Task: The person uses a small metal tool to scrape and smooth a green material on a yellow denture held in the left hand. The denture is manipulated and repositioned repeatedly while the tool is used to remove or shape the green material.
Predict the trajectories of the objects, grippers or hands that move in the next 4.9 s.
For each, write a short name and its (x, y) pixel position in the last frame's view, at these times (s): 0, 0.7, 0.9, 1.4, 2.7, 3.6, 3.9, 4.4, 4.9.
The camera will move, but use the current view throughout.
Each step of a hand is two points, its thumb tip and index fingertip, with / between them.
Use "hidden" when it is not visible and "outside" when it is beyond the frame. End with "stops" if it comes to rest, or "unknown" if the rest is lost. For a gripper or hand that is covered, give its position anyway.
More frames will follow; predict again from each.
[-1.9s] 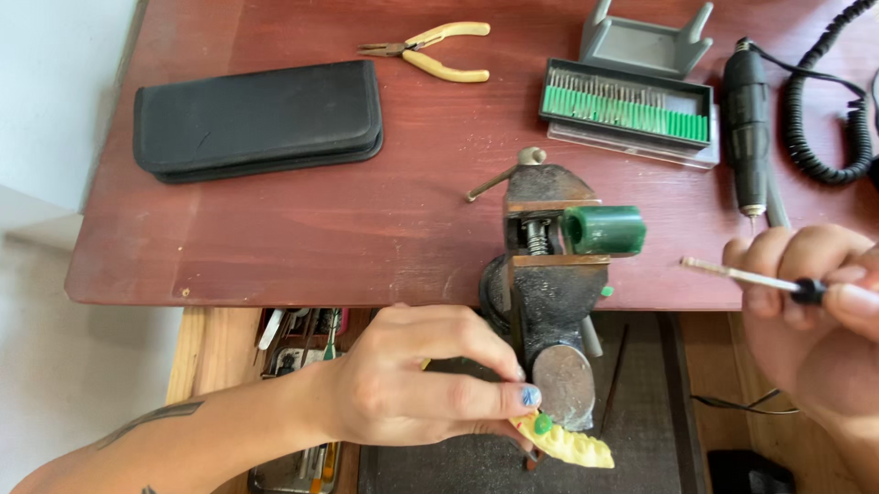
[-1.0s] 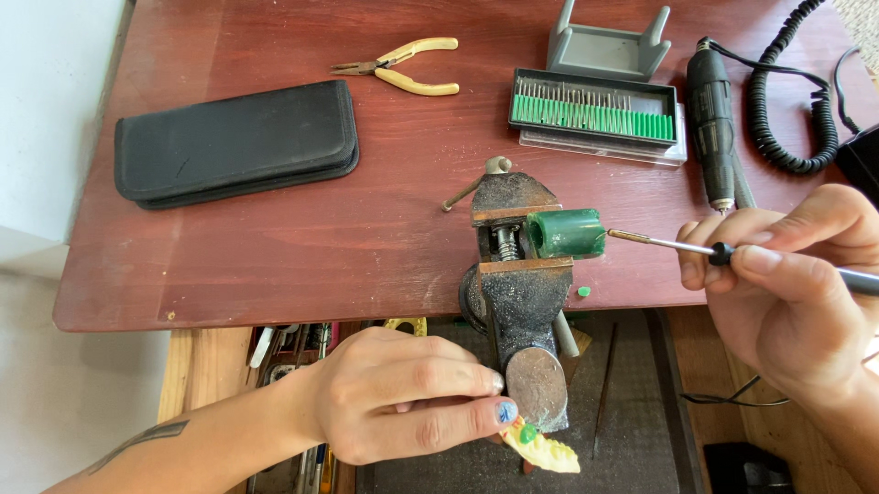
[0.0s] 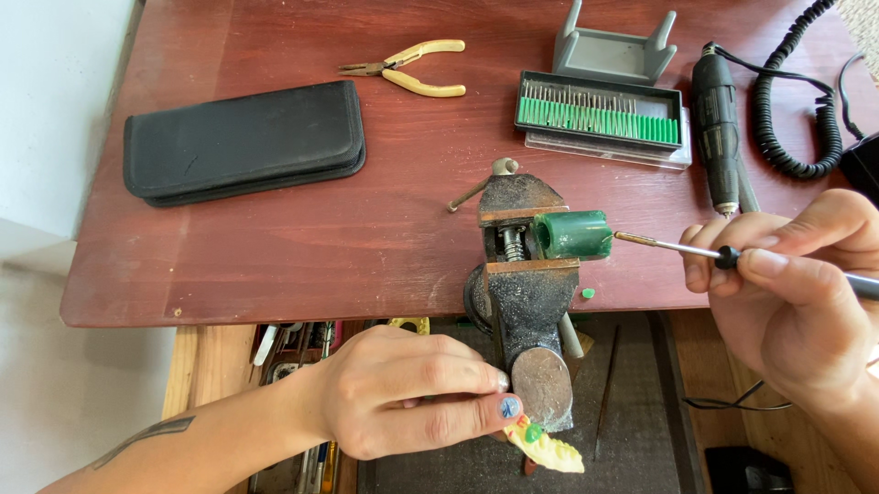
black-handled wax pen with metal tip: (727, 258) (724, 256) (723, 256) (727, 258) (754, 297) (650, 406) (645, 404) stops
right hand: (757, 266)/(779, 258) (756, 263)/(779, 257) (754, 263)/(777, 257) (756, 268)/(779, 263) (792, 302)/(807, 287) (683, 408)/(687, 395) (674, 401)/(683, 394) (667, 405)/(680, 398) (667, 402)/(680, 395)

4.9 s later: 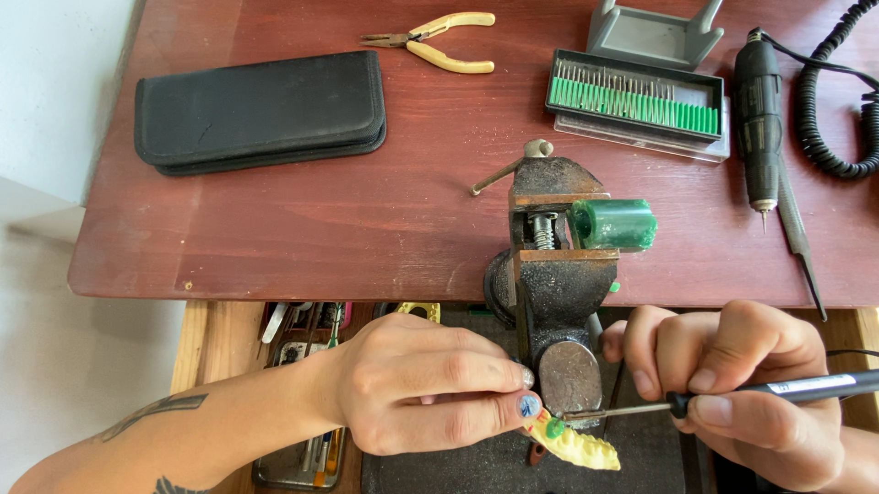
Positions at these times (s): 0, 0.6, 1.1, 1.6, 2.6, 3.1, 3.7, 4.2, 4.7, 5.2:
black-handled wax pen with metal tip: (679, 405) (681, 407) (681, 402) (686, 402) (773, 334) (790, 259) (765, 259) stops
left hand: (508, 415)/(526, 407) (508, 413)/(526, 405) (511, 413)/(524, 405) (509, 416)/(526, 407) (525, 438)/(526, 434) (530, 437)/(528, 431) (523, 441)/(530, 435) (527, 438)/(529, 432) stops
right hand: (709, 407)/(723, 400) (710, 408)/(724, 401) (712, 403)/(725, 397) (717, 401)/(726, 394) (809, 341)/(814, 332) (825, 274)/(849, 266) (796, 269)/(823, 264) stops

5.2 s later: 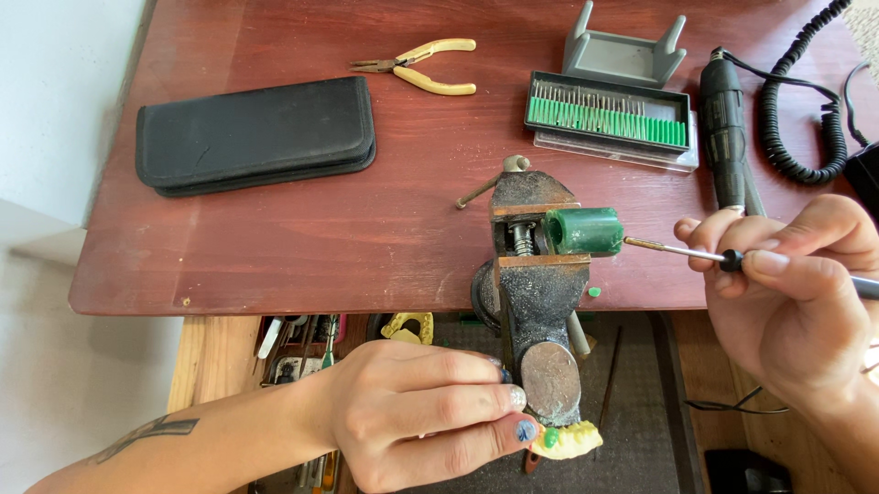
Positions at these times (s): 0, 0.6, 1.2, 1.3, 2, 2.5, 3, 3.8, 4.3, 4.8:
black-handled wax pen with metal tip: (731, 261) (734, 257) (704, 383) (682, 405) (656, 410) (655, 410) (653, 407) (658, 407) stops
right hand: (762, 270)/(784, 265) (764, 268)/(787, 263) (741, 382)/(745, 361) (716, 404)/(720, 391) (684, 409)/(692, 398) (680, 409)/(688, 397) (681, 407)/(688, 396) (685, 405)/(691, 398) (687, 404)/(691, 392) (687, 402)/(692, 390)

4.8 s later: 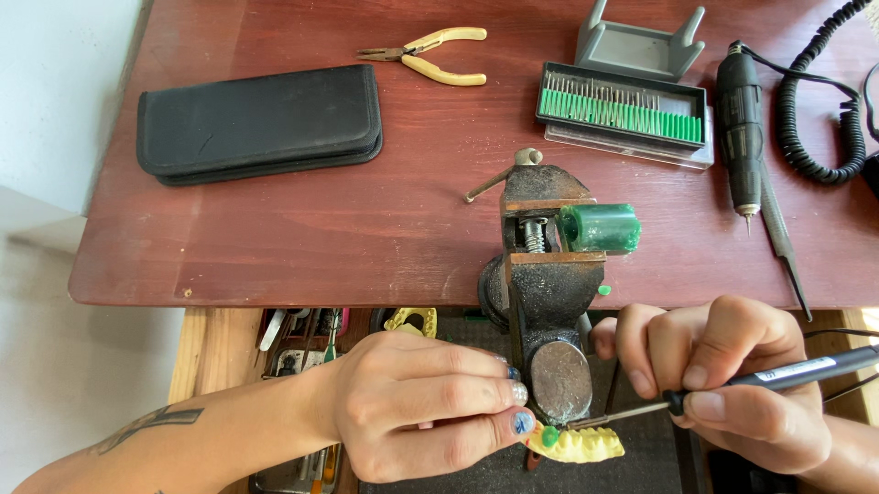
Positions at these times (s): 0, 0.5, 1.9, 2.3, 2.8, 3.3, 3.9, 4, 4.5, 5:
black-handled wax pen with metal tip: (674, 402) (672, 400) (763, 256) (754, 258) stops
right hand: (705, 405)/(709, 393) (702, 402)/(708, 390) (800, 267)/(821, 259) (783, 269)/(808, 264) stops

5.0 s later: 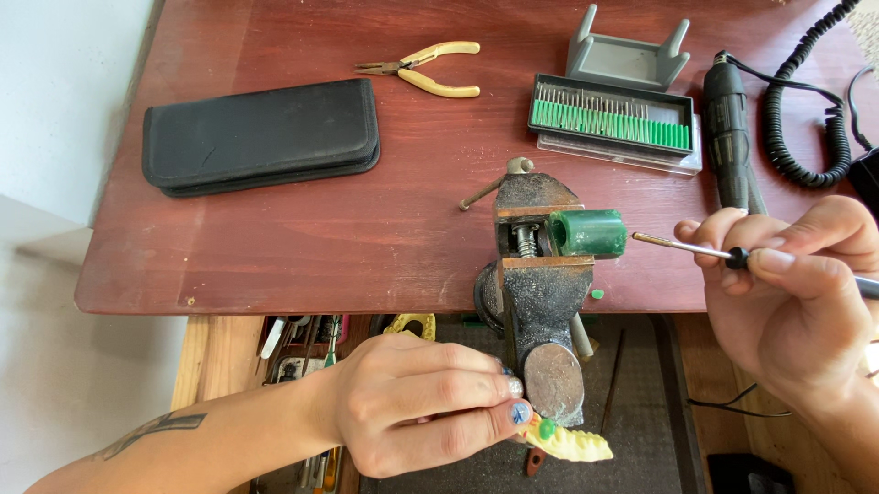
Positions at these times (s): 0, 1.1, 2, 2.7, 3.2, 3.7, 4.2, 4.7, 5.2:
black-handled wax pen with metal tip: (736, 258) (736, 257) (742, 323) (670, 405) (665, 410) stops
right hand: (767, 267)/(787, 265) (767, 266)/(787, 264) (777, 333)/(795, 315) (699, 403)/(712, 396) (692, 407)/(705, 400) (692, 407)/(702, 400) (696, 404)/(705, 397) (692, 407)/(702, 400) (687, 412)/(697, 405)

